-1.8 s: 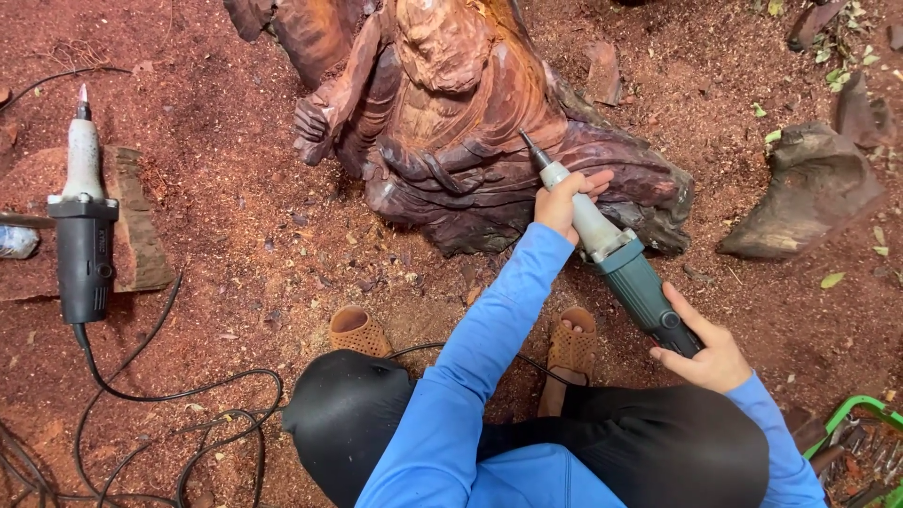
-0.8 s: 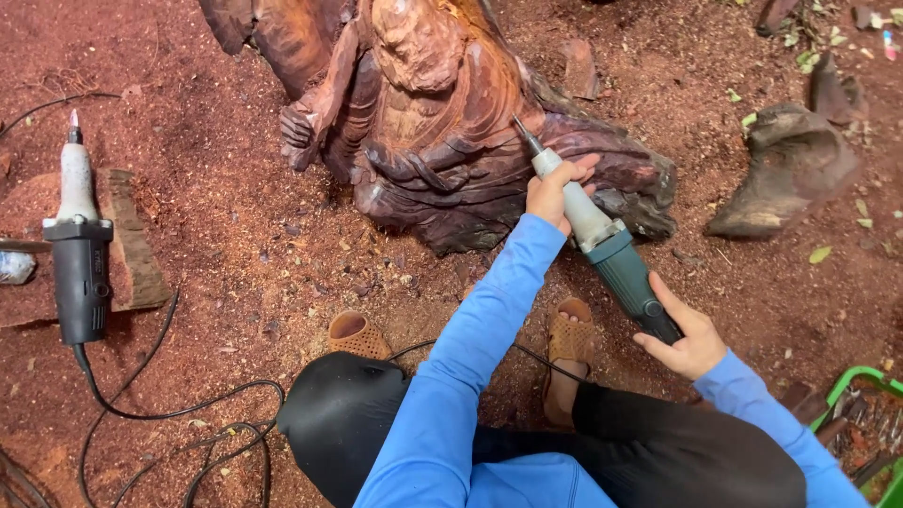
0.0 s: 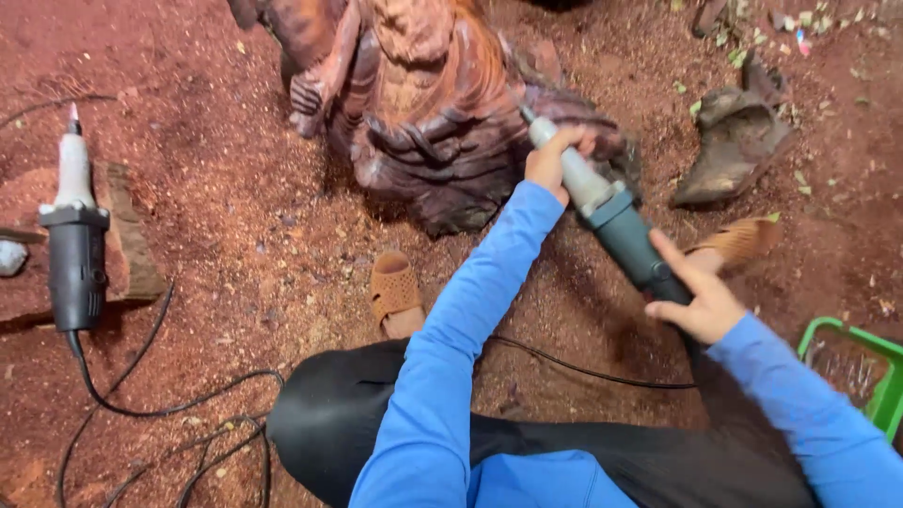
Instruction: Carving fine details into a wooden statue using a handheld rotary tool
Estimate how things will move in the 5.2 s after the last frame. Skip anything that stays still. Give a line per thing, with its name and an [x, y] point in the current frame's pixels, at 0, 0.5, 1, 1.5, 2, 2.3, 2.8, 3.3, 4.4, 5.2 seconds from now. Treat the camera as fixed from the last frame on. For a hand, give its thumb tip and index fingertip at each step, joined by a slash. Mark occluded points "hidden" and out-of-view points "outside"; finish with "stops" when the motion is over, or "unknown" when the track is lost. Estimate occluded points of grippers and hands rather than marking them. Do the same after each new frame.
green and silver rotary tool: [610, 210] [604, 174] [605, 175] [604, 182] [603, 181] [606, 177] [602, 180] stops
left hand: [574, 132]/[582, 136] [574, 111]/[571, 117] [563, 123]/[570, 114] [564, 131]/[574, 115] [562, 133]/[577, 115] [566, 127]/[576, 115] [563, 131]/[574, 116] [563, 129]/[572, 121] [555, 136]/[566, 128] [559, 135]/[573, 119]
right hand: [654, 315]/[654, 237] [646, 260]/[649, 192] [662, 255]/[653, 193] [665, 259]/[653, 197] [666, 259]/[653, 195] [662, 257]/[654, 195] [662, 256]/[651, 194] [659, 257]/[651, 195] stops

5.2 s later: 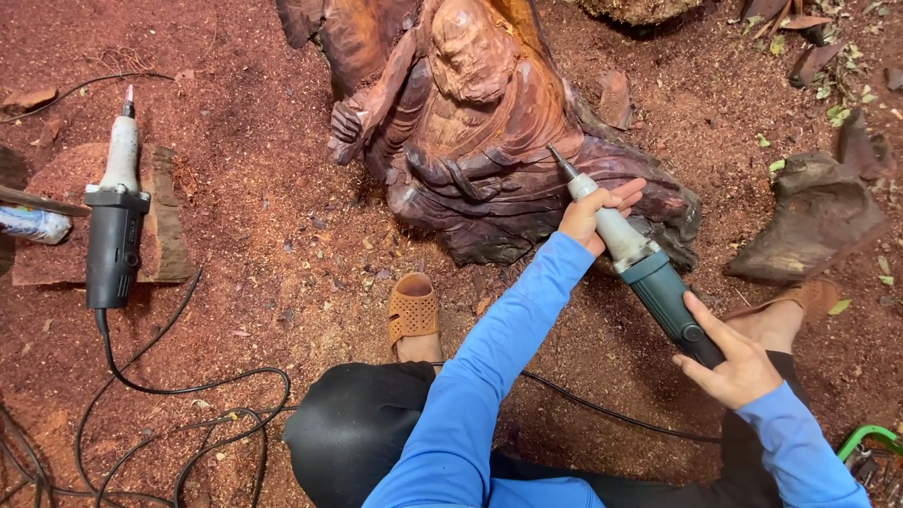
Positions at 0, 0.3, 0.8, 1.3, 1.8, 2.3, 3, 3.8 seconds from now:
green and silver rotary tool: [643, 265] [644, 265] [615, 279] [623, 274] [663, 260] stops
left hand: [612, 203]/[632, 187] [614, 200]/[631, 189] [621, 199]/[607, 199] [627, 196]/[612, 198] [637, 186]/[638, 189] [637, 188]/[640, 188] stops
right hand: [684, 365]/[692, 297] [681, 365]/[690, 296] [613, 370]/[643, 314] [627, 373]/[658, 311] [704, 368]/[711, 297] [716, 370]/[721, 295] stops

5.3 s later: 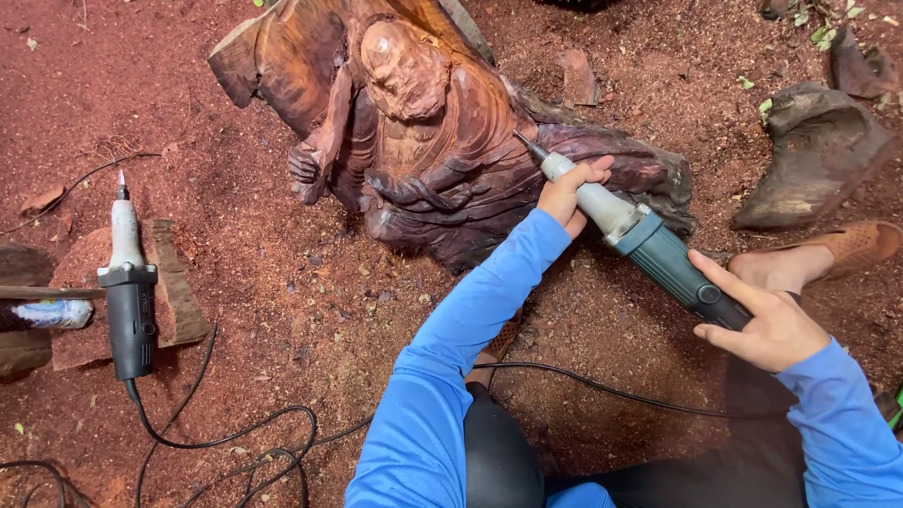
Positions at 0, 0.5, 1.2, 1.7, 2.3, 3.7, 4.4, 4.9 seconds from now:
green and silver rotary tool: [636, 233] [632, 238] [627, 241] [576, 296] [568, 282] [577, 278] [584, 277] [586, 281]
left hand: [595, 177]/[604, 161] [590, 183]/[603, 161] [588, 184]/[602, 163] [557, 224]/[555, 214] [552, 209]/[537, 205] [569, 208]/[554, 208] [581, 205]/[566, 203] [580, 212]/[570, 207]
right hand: [713, 337]/[697, 257] [705, 341]/[691, 263] [693, 342]/[683, 266] [602, 386]/[613, 324] [599, 372]/[606, 311] [590, 367]/[610, 308] [594, 365]/[616, 307] [601, 366]/[620, 309]

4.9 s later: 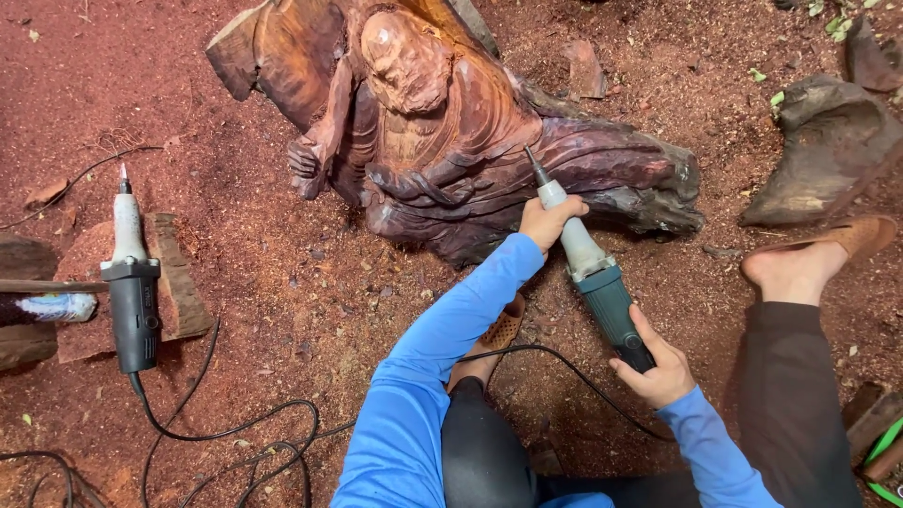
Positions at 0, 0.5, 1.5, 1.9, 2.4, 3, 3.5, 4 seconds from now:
green and silver rotary tool: [597, 278] [590, 279] [589, 279] [592, 281] [596, 284] [600, 298] [586, 302] [622, 298]
left hand: [591, 207]/[580, 202] [574, 213]/[576, 201] [573, 214]/[575, 200] [580, 216]/[578, 200] [583, 218]/[580, 204] [607, 227]/[593, 225] [574, 235]/[566, 224] [626, 227]/[613, 232]
right hand: [610, 364]/[631, 307] [616, 362]/[625, 308] [613, 358]/[622, 306] [608, 359]/[623, 309] [611, 361]/[627, 310] [592, 374]/[634, 320] [598, 382]/[631, 317] [625, 391]/[662, 327]

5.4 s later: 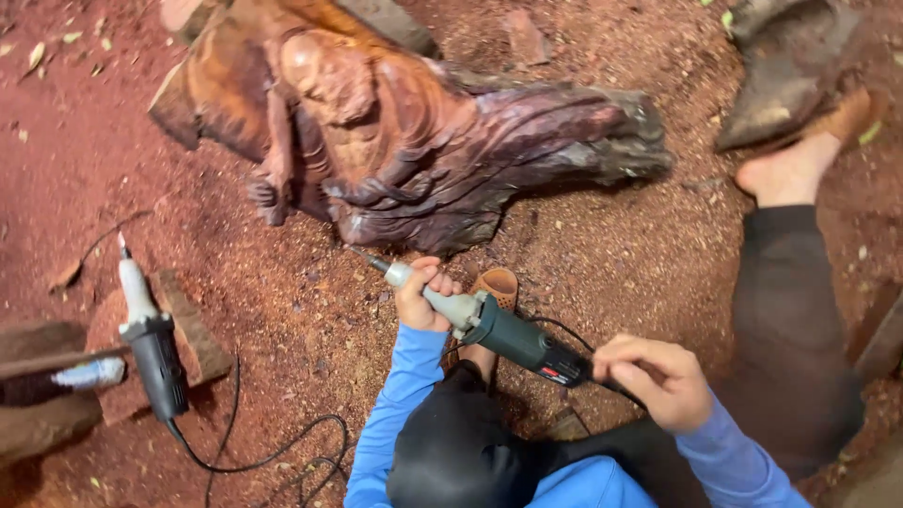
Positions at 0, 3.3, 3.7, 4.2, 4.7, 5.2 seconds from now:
green and silver rotary tool: [483, 319] [459, 342] [450, 341] [441, 316] [474, 326] [514, 291]
left hand: [429, 271]/[431, 262] [433, 288]/[433, 280] [422, 290]/[422, 283] [373, 287]/[370, 281] [369, 278]/[362, 252] [333, 215]/[328, 202]
right hand: [617, 372]/[603, 370] [757, 211]/[772, 216] [750, 223]/[781, 190] [542, 356]/[532, 314] [491, 388]/[477, 350] [521, 361]/[506, 327]

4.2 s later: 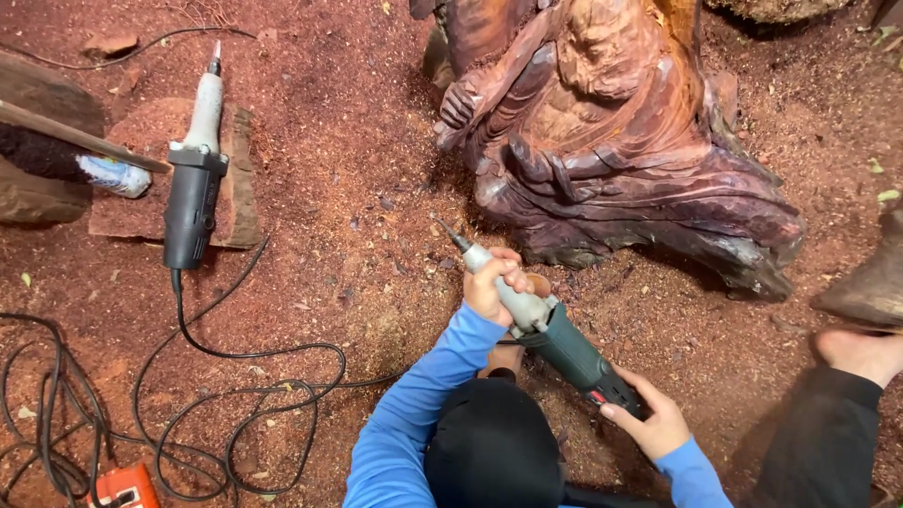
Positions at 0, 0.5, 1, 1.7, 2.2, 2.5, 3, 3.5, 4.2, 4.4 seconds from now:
green and silver rotary tool: [543, 326] [572, 355] [649, 354] [557, 340] [514, 279] [526, 228] [520, 214] [561, 295] [568, 254] [566, 253]
left hand: [510, 264]/[510, 256] [545, 264]/[549, 233] [487, 162]/[489, 146] [552, 263]/[561, 249] [473, 218]/[474, 211] [469, 178]/[467, 175] [470, 165]/[471, 168] [551, 215]/[559, 207] [537, 184]/[562, 159] [536, 183]/[558, 163]
right hand: [607, 415]/[614, 370] [567, 424]/[558, 377] [624, 421]/[615, 378] [579, 417]/[567, 346] [572, 359]/[583, 316] [590, 311]/[588, 237] [606, 273]/[593, 216] [592, 433]/[606, 341] [630, 399]/[617, 303] [628, 394]/[615, 299]

